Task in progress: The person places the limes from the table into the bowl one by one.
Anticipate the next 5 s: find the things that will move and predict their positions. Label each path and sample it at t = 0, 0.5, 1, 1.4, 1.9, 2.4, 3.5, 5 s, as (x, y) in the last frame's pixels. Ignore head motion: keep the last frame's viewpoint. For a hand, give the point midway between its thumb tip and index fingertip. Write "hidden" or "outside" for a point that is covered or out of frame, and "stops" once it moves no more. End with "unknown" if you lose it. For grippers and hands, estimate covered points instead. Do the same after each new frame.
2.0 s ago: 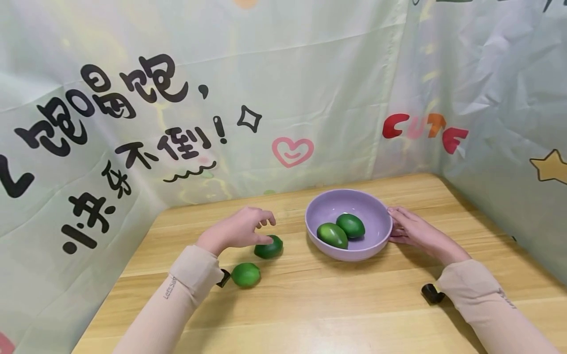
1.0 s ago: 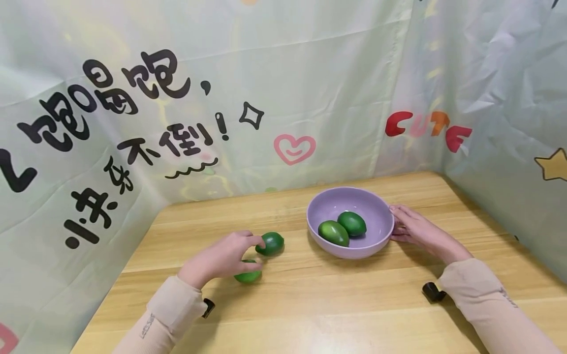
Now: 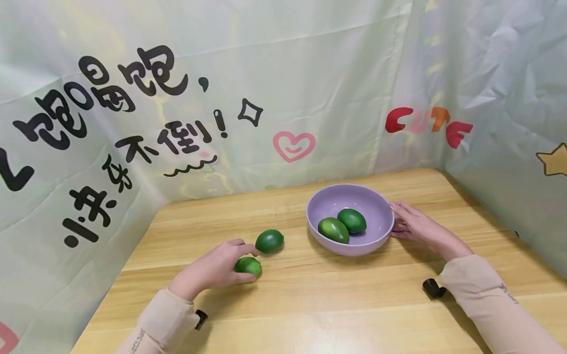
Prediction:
small bright green lime: (247, 268) (247, 268) (247, 268) (247, 268) (247, 269) (247, 269) (247, 262) (268, 225)
left hand: (261, 269) (259, 271) (257, 271) (258, 271) (259, 272) (259, 272) (259, 267) (278, 229)

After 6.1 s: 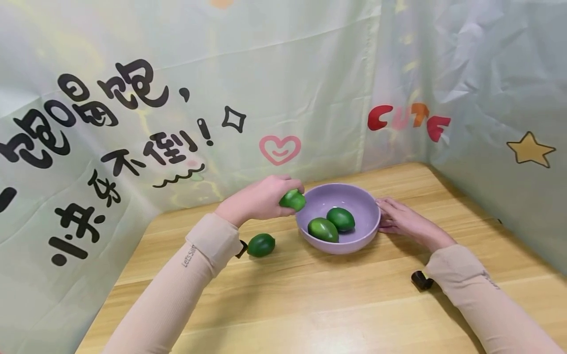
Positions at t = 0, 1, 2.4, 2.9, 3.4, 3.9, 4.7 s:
small bright green lime: (292, 201) (314, 190) (322, 207) (318, 211) stops
left hand: (302, 206) (324, 195) (334, 208) (328, 214) (329, 210) (324, 204) (312, 204)

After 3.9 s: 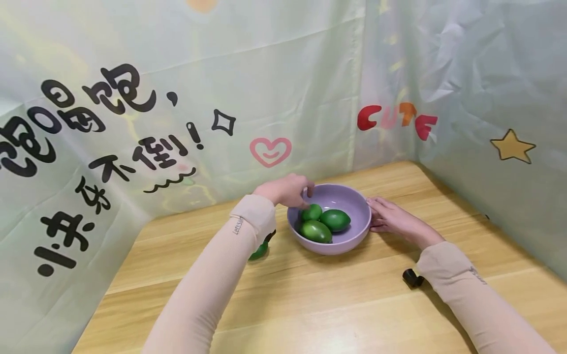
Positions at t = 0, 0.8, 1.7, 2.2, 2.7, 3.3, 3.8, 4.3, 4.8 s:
left hand: (315, 204) (303, 205) (274, 220) (268, 234) (264, 244) (263, 250) stops

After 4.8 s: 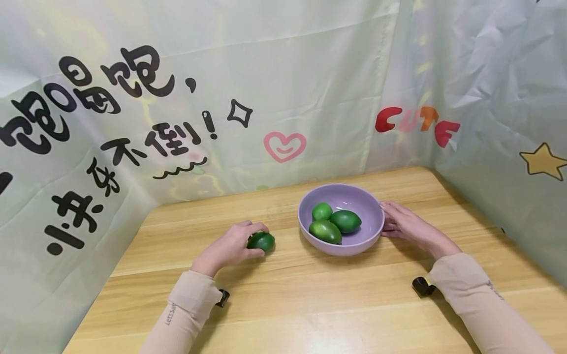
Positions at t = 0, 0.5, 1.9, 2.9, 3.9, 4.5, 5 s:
dark green lime: (260, 242) (260, 242) (259, 240) (257, 233) (259, 224) (260, 218) (264, 212)
left hand: (271, 245) (271, 245) (268, 244) (265, 238) (267, 228) (268, 222) (272, 216)

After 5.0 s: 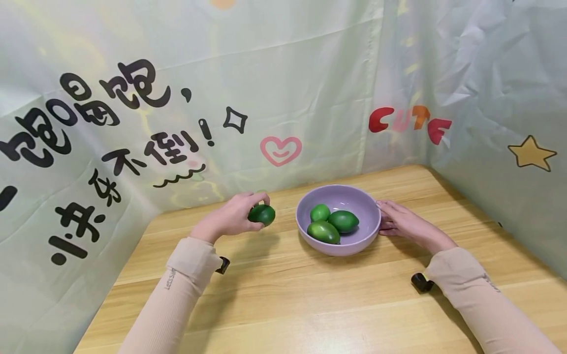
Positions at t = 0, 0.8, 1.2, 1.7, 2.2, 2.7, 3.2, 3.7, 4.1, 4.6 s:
dark green lime: (261, 214) (269, 208) (273, 205) (279, 203) (289, 199) (302, 194) (318, 193) (330, 193) (341, 195) (351, 198)
left hand: (269, 218) (277, 210) (280, 208) (286, 205) (296, 202) (310, 197) (327, 195) (339, 195) (350, 199) (361, 203)

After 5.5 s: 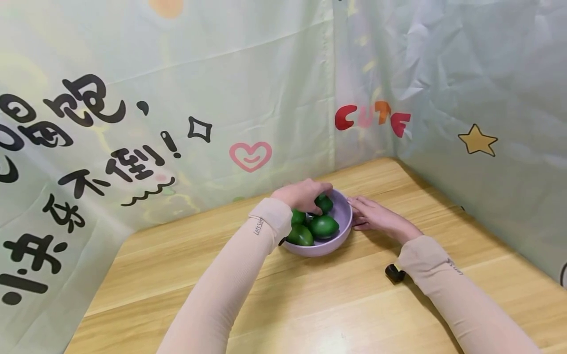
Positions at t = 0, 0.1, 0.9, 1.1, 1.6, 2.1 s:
left hand: (333, 205) (332, 206) (327, 209) (325, 209) (319, 201) (295, 203)

